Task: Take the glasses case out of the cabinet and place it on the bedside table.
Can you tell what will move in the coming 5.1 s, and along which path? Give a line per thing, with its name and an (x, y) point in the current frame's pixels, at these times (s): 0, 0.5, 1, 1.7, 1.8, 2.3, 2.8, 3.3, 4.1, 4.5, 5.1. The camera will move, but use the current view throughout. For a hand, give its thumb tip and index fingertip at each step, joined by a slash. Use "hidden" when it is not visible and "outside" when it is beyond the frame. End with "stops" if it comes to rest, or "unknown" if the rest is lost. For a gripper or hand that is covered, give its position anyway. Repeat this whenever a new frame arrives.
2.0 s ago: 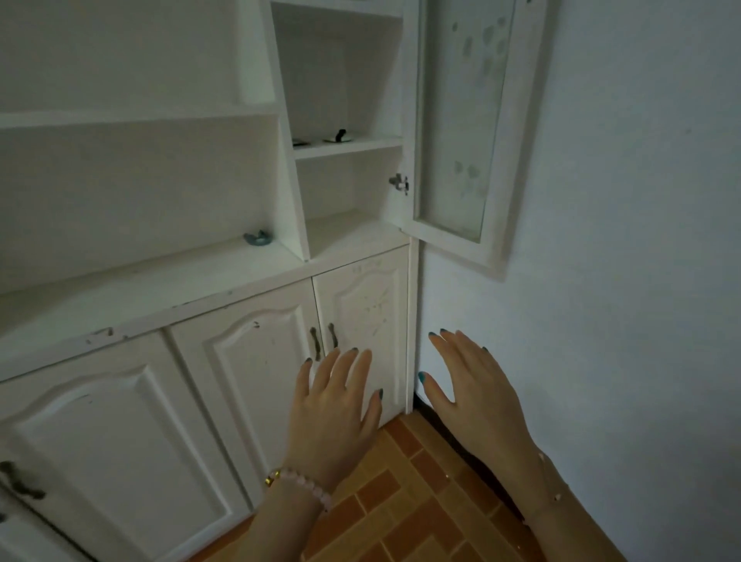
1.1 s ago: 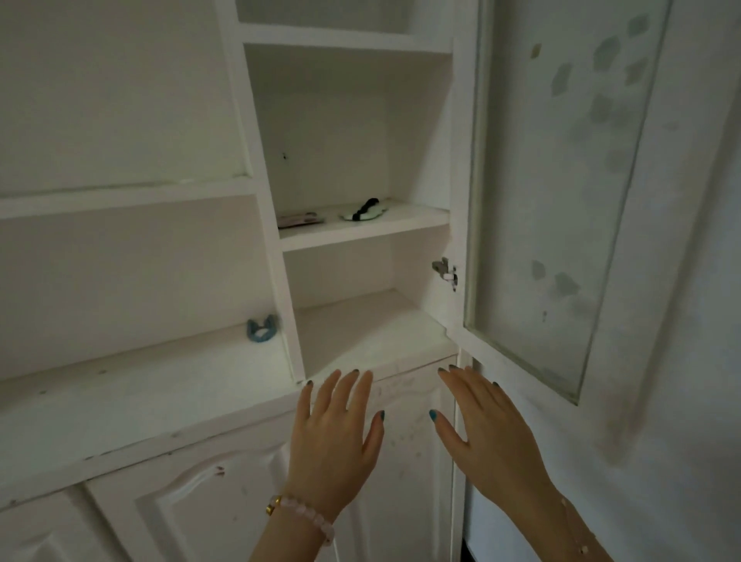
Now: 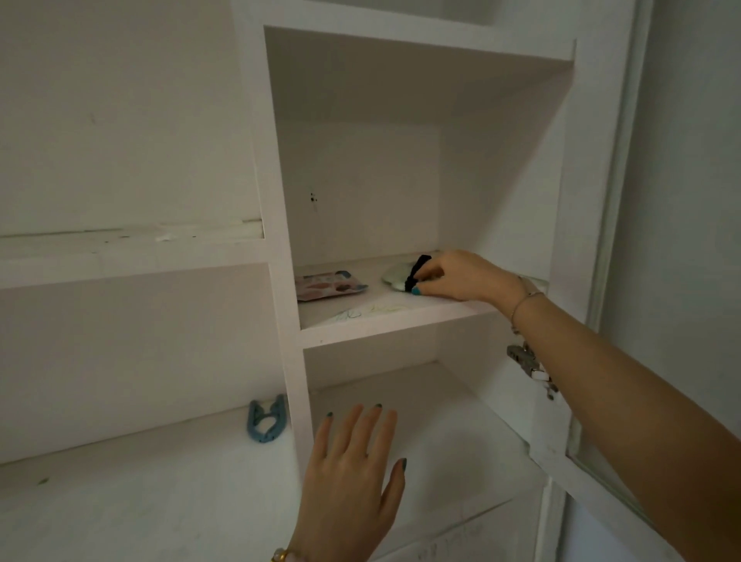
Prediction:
mint green eye mask with black strap: (413, 275) (430, 281) (476, 316) (569, 551) outside outside hidden hidden hidden hidden hidden
left hand: (399, 460)/(390, 417) (420, 484)/(408, 436) (459, 529)/(437, 474) outside outside outside unknown
right hand: (413, 287)/(413, 285) (465, 286)/(444, 276) (527, 358)/(519, 332) outside/(623, 546) outside outside unknown

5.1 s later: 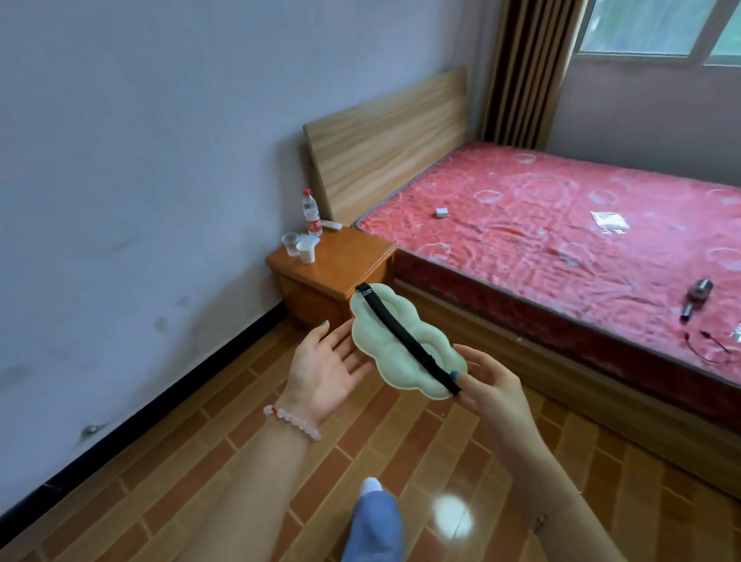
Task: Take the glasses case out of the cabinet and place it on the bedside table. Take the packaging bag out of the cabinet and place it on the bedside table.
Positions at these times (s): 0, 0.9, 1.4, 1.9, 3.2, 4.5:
mint green eye mask with black strap: (405, 342) (355, 253) (360, 250) (344, 262) (337, 295) (337, 295)
left hand: (334, 323)/(361, 323) (312, 218)/(326, 220) (328, 210)/(337, 215) (311, 226)/(318, 229) (296, 204)/(292, 208) (255, 187)/(222, 192)
right hand: (449, 375)/(449, 351) (375, 236)/(372, 227) (378, 218)/(376, 215) (357, 230)/(354, 227) (354, 252)/(357, 253) (269, 162)/(243, 156)

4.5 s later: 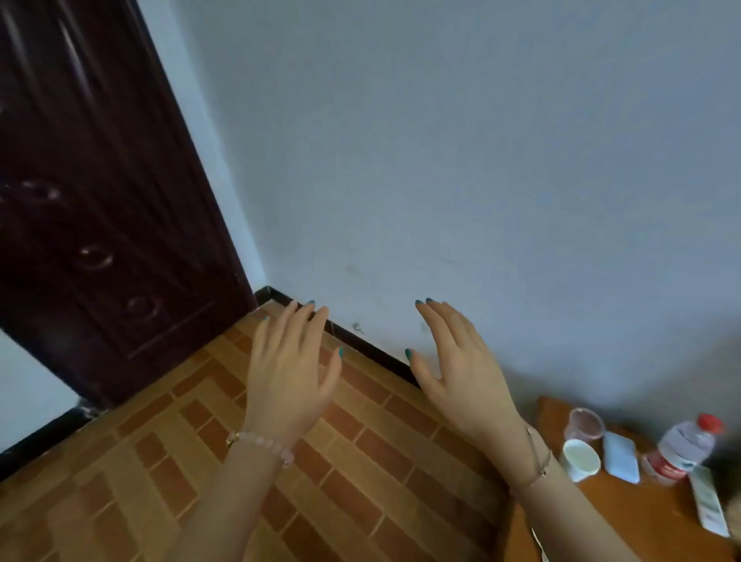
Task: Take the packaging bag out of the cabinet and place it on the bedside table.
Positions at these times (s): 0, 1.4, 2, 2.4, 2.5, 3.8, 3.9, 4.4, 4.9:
left hand: (333, 350)/(320, 315) outside outside unknown
right hand: (412, 346)/(419, 305) outside outside outside outside unknown

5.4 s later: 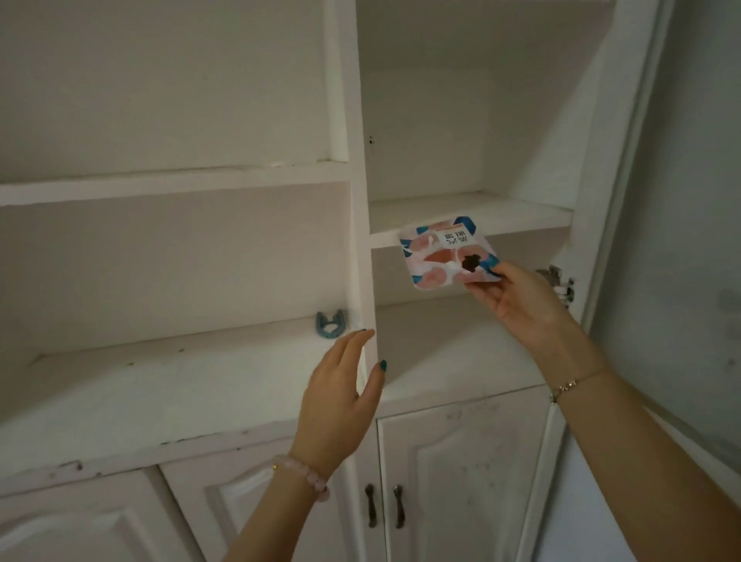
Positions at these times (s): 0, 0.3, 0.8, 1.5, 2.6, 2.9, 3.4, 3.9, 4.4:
pink and blue patterned packaging bag: (448, 253) (419, 361) (347, 469) outside hidden hidden hidden hidden hidden
left hand: (381, 356)/(379, 326) (346, 364)/(366, 359) (260, 443)/(302, 434) outside unknown
right hand: (482, 263)/(469, 257) (464, 362)/(456, 366) (402, 485)/(386, 482) outside unknown

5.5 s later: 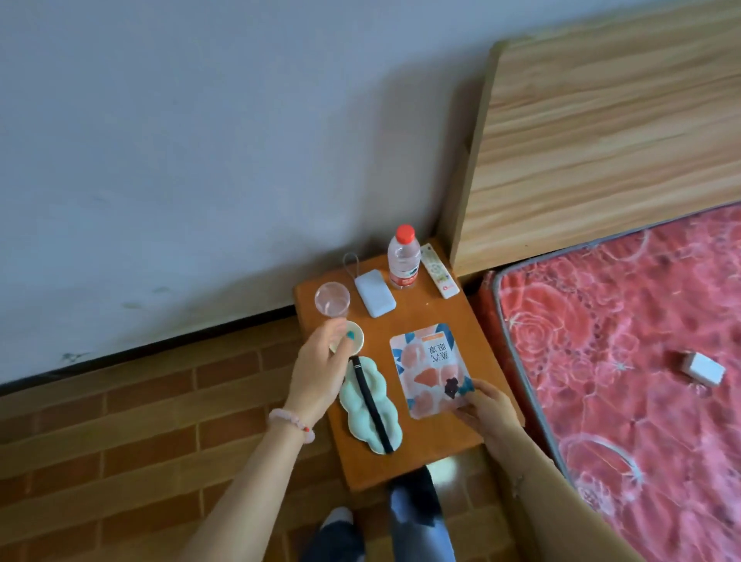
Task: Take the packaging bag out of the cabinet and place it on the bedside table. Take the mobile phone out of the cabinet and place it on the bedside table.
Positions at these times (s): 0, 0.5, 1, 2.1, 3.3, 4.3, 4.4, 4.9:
pink and blue patterned packaging bag: (432, 370) (411, 350) (397, 346) (362, 502) hidden hidden hidden hidden
left hand: (353, 330)/(354, 318) (353, 345)/(340, 326) (341, 366)/(329, 351) outside unknown
right hand: (463, 405)/(456, 386) (439, 369)/(437, 358) (421, 365)/(415, 361) (152, 508)/(149, 416) unknown

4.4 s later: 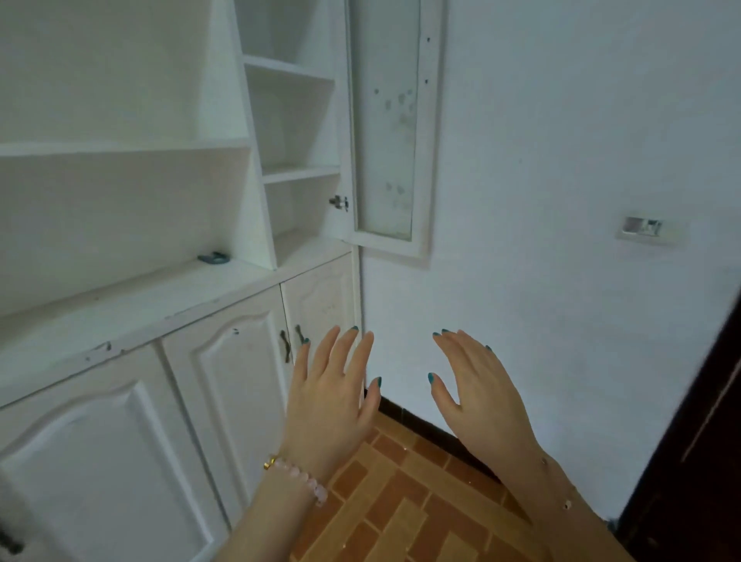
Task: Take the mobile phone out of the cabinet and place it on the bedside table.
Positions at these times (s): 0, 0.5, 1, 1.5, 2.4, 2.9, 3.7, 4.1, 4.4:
white cabinet door with frosted glass and stickers: (386, 118) (386, 118) (386, 118) (390, 141) (330, 144) (311, 142) (315, 143) (314, 146) (313, 149)
left hand: (375, 377)/(365, 341) (339, 278)/(334, 262) (358, 238)/(352, 229) (367, 225)/(362, 217) (310, 235)/(304, 226) (267, 234)/(254, 239) (279, 233)/(265, 228) (272, 229)/(257, 224) (280, 231)/(265, 224)
right hand: (433, 372)/(435, 342) (386, 275)/(391, 261) (393, 225)/(396, 217) (417, 217)/(429, 210) (321, 234)/(330, 216) (287, 244)/(291, 215) (284, 228)/(281, 186) (281, 230)/(274, 186) (280, 228)/(271, 186)

